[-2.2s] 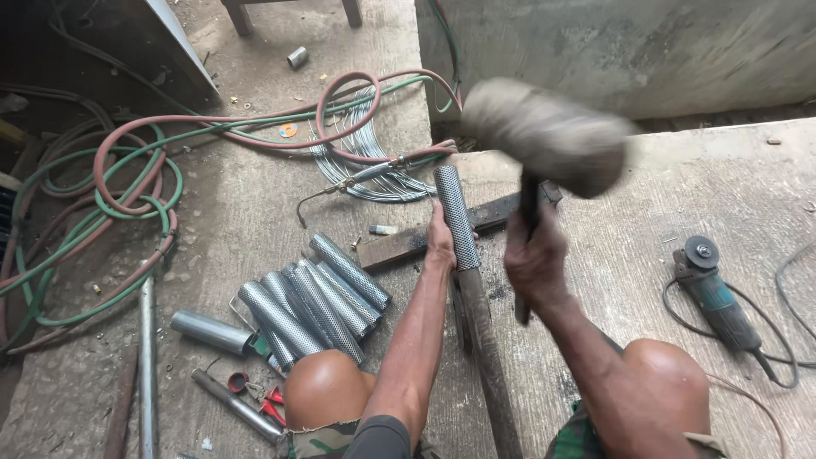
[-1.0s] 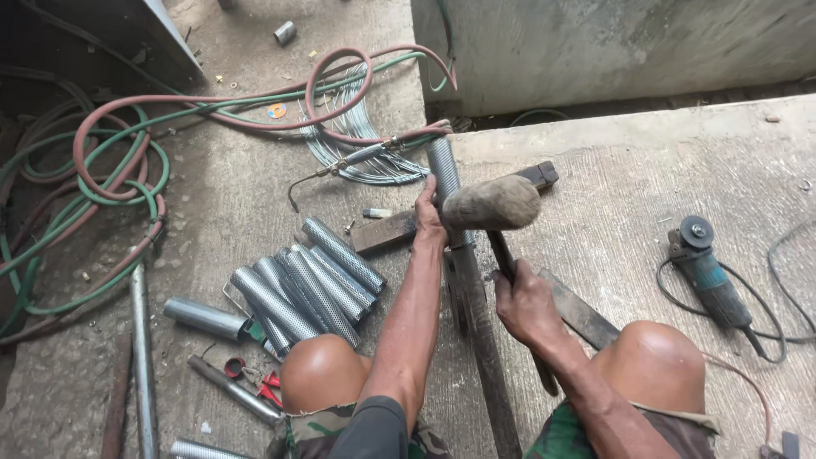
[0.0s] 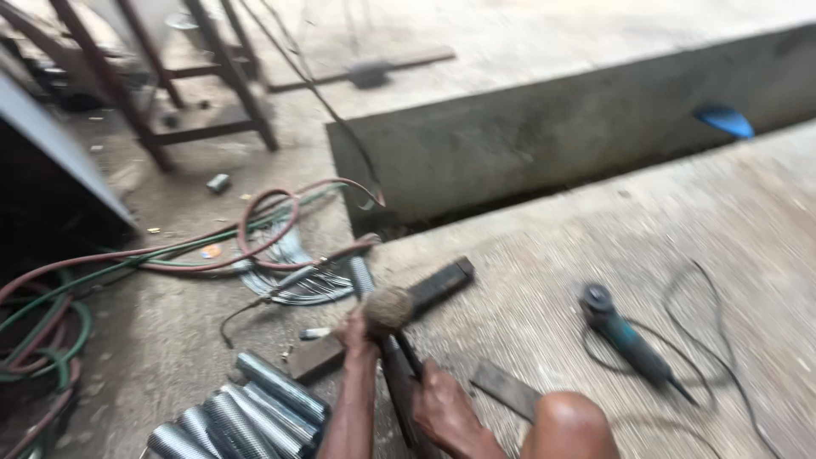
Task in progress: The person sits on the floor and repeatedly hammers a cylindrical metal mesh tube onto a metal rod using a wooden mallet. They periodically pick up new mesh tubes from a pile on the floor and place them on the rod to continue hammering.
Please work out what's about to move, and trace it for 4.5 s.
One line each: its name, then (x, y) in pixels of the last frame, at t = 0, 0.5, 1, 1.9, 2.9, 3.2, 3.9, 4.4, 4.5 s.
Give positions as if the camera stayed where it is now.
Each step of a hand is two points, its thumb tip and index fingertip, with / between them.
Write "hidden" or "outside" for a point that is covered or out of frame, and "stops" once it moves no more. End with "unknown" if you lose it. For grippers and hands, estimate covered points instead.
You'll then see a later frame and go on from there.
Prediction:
wooden mallet: (390, 321) (429, 301) (419, 320) (443, 315) (425, 326) (431, 323) (484, 268) (437, 248) (455, 224)
perforated metal mesh tube: (369, 291) (375, 301) (372, 303) (379, 310) (378, 302) (370, 325) (379, 315) stops
left hand: (370, 302)/(362, 308) (368, 298)/(375, 305) (363, 301)/(373, 305) (362, 301)/(383, 307) (364, 289)/(370, 319) (363, 326)/(349, 306) (358, 300)/(386, 311) stops
right hand: (421, 388)/(423, 395) (425, 357)/(433, 370) (418, 384)/(433, 387) (442, 378)/(444, 390) (423, 392)/(435, 393) (434, 388)/(437, 393) (448, 333)/(439, 339) (421, 302)/(420, 321) (416, 282)/(415, 294)

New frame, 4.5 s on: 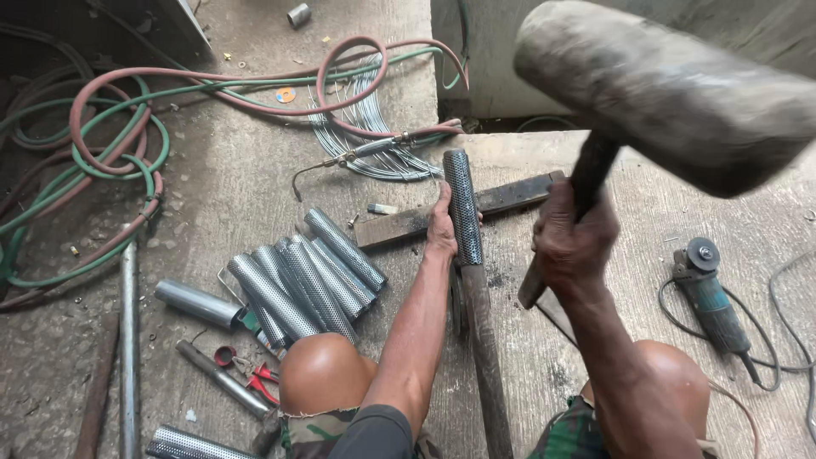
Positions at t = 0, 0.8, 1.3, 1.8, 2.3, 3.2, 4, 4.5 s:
wooden mallet: (644, 121) (512, 166) (507, 183) (600, 165) (613, 165) (524, 237) (517, 240) (524, 253)
perforated metal mesh tube: (463, 208) (464, 211) (463, 211) (460, 201) (462, 203) (456, 190) (458, 191) (461, 204)
left hand: (446, 187)/(470, 206) (463, 232)/(472, 212) (471, 229)/(473, 219) (473, 245)/(472, 232) (473, 243)/(472, 227) (451, 214)/(464, 205) (463, 170)/(472, 186) (470, 196)/(472, 195)
right hand: (557, 185)/(548, 198) (504, 231)/(511, 248) (494, 241)/(506, 251) (548, 230)/(542, 248) (560, 238)/(543, 248) (521, 295)/(519, 314) (509, 310)/(515, 318) (510, 311)/(515, 323)

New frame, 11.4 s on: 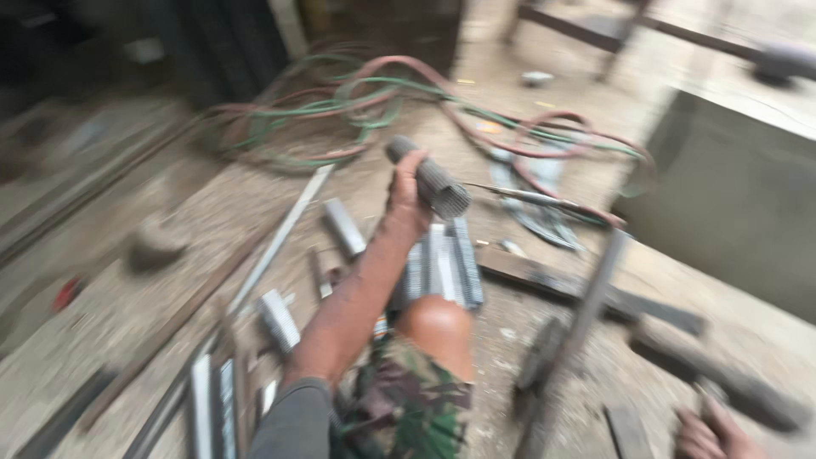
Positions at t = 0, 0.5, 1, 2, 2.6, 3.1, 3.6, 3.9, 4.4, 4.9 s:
wooden mallet: (711, 380) (718, 385) (772, 432) outside outside outside outside (628, 349) (648, 338) (653, 293)
perforated metal mesh tube: (427, 177) (583, 137) (614, 206) (599, 269) (597, 271) (597, 271) (596, 269) (604, 267) (597, 265) (593, 277)
left hand: (438, 152)/(430, 165) (605, 161)/(563, 150) (629, 225)/(601, 224) (629, 264)/(612, 261) (623, 261)/(607, 268) (601, 260)/(612, 268) (623, 280)/(603, 267) (630, 275)/(607, 264) (589, 242)/(592, 255) (579, 261)/(598, 305)
right hand: (703, 407)/(696, 430) (694, 411)/(664, 416) (732, 440)/(705, 447) outside (754, 451)/(713, 424) (707, 436)/(691, 425) (718, 448)/(703, 434) (578, 391)/(585, 402) (624, 380)/(608, 390) (616, 332)/(610, 345)

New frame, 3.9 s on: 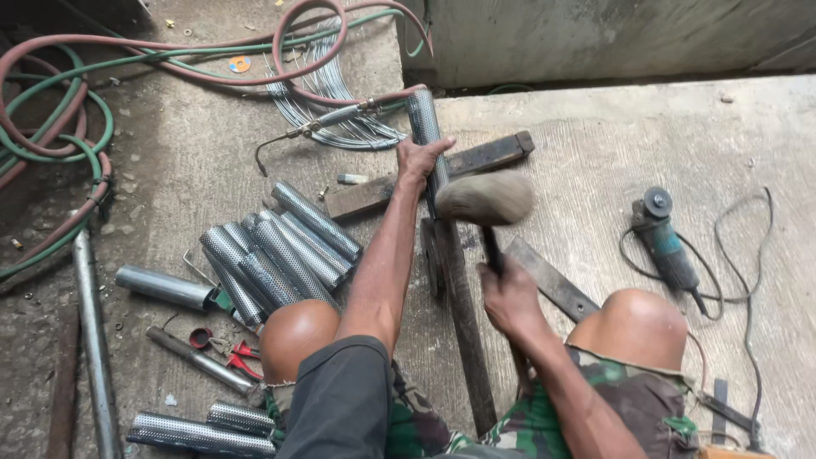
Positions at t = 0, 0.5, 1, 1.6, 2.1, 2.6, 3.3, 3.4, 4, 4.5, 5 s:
wooden mallet: (486, 217) (493, 200) (475, 159) (478, 109) (457, 102) (476, 81) (472, 109) (492, 80) (462, 122) (454, 109) (450, 98)
perforated metal mesh tube: (430, 150) (423, 153) (427, 167) (433, 179) (431, 178) (430, 172) (432, 178) stops
left hand: (452, 145)/(431, 145) (403, 140)/(415, 145) (407, 160)/(446, 189) (411, 166)/(456, 192) (409, 158)/(451, 177) (419, 153)/(437, 181) (442, 188)/(442, 178) (450, 187)/(440, 179) (452, 204)/(442, 191) stops
right hand: (472, 280)/(482, 281) (496, 249)/(491, 262) (468, 213)/(472, 226) (463, 173)/(472, 178) (447, 169)/(461, 178) (459, 153)/(465, 156) (476, 170)/(477, 192) (489, 149)/(479, 167) (458, 179)/(463, 190) (454, 171)/(456, 182) (445, 157)/(456, 171)

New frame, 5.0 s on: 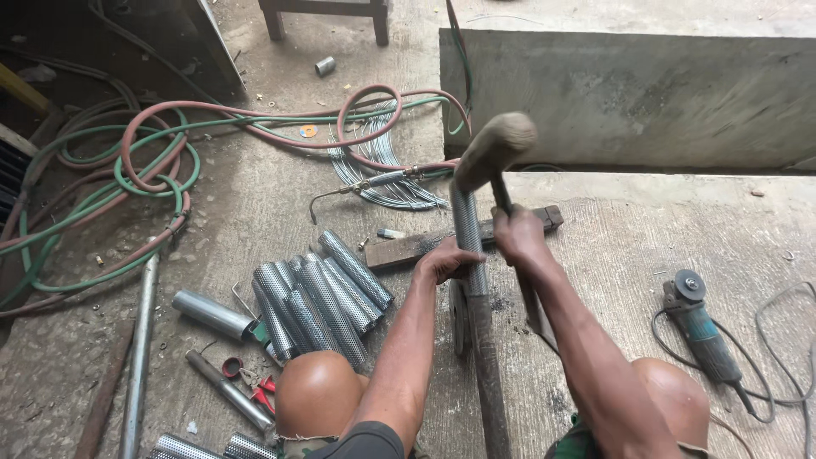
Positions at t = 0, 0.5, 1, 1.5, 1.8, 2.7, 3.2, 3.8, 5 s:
wooden mallet: (496, 168) (522, 148) (551, 125) (578, 138) (546, 176) (585, 165) (614, 194) (608, 242) (525, 269)
perforated metal mesh tube: (468, 237) (472, 232) (472, 231) (472, 231) (472, 227) (475, 230) (474, 232) (468, 217) (464, 217)
left hand: (490, 262)/(482, 253) (506, 262)/(479, 247) (494, 267)/(471, 250) (490, 257)/(465, 251) (489, 263)/(466, 252) (503, 252)/(483, 244) (434, 212)/(476, 222) (475, 194)/(465, 196) (500, 216)/(469, 230)
right hand: (487, 217)/(495, 231) (512, 198)/(510, 215) (533, 181)/(525, 192) (548, 197)/(535, 206) (543, 222)/(529, 244) (554, 215)/(541, 228) (567, 250)/(551, 258) (566, 298)/(551, 294) (523, 318)/(516, 329)

